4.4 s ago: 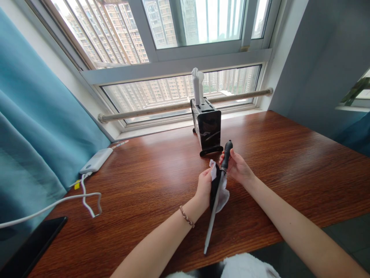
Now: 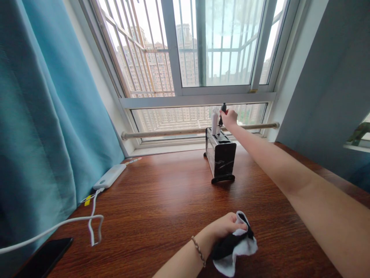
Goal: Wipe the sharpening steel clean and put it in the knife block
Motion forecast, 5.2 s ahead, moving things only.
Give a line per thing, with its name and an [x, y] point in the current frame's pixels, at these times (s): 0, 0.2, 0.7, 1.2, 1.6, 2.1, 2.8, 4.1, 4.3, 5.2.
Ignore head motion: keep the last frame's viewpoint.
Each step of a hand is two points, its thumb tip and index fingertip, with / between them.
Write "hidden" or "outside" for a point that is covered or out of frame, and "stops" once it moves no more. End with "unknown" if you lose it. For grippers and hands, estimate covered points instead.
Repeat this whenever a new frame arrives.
black and white cloth: [235, 246] [235, 245] [235, 245] [235, 246] [235, 247] [236, 247] [234, 235] [212, 188] [232, 234] [212, 245]
left hand: [247, 230]/[246, 234] [247, 230]/[247, 233] [247, 229]/[247, 233] [248, 232]/[247, 235] [249, 232]/[247, 236] [249, 234]/[248, 237] [242, 214]/[242, 220] [212, 184]/[214, 181] [231, 249]/[236, 228] [191, 264]/[202, 266]
right hand: [220, 111]/[222, 115] [220, 114]/[222, 118] [220, 114]/[226, 116] [218, 113]/[227, 113] [217, 121]/[222, 121] unknown

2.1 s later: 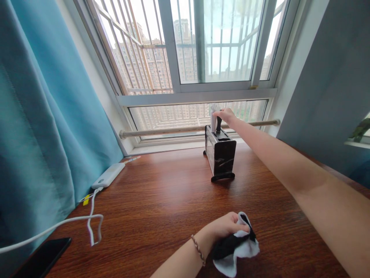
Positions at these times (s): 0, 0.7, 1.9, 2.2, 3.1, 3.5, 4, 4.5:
black and white cloth: [236, 246] [234, 235] [236, 194] [247, 236] [224, 246] [227, 250] [224, 236] [231, 234]
left hand: [250, 233]/[248, 236] [242, 213]/[242, 219] [211, 183]/[213, 180] [231, 249]/[236, 227] [190, 265]/[201, 266] [201, 234]/[197, 231] [204, 213]/[202, 201] [210, 220]/[210, 210]

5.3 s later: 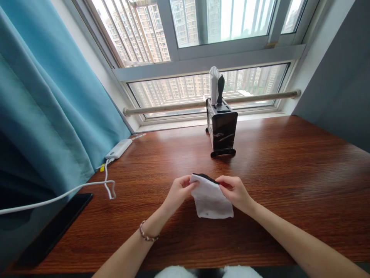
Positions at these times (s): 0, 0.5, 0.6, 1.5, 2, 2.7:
black and white cloth: [212, 198] [203, 199] [203, 199] [207, 204] stops
black knife block: [223, 128] [223, 128] [223, 128] [223, 127] [246, 130] [321, 136]
left hand: [199, 184]/[200, 181] [196, 181]/[196, 181] [196, 184]/[194, 177] [226, 149]/[212, 131] [264, 162]/[240, 138] [316, 176]/[283, 143]
right hand: [218, 186]/[214, 187] [217, 181]/[218, 169] [215, 189]/[214, 174] [231, 137]/[228, 133] [260, 140]/[256, 136] unknown

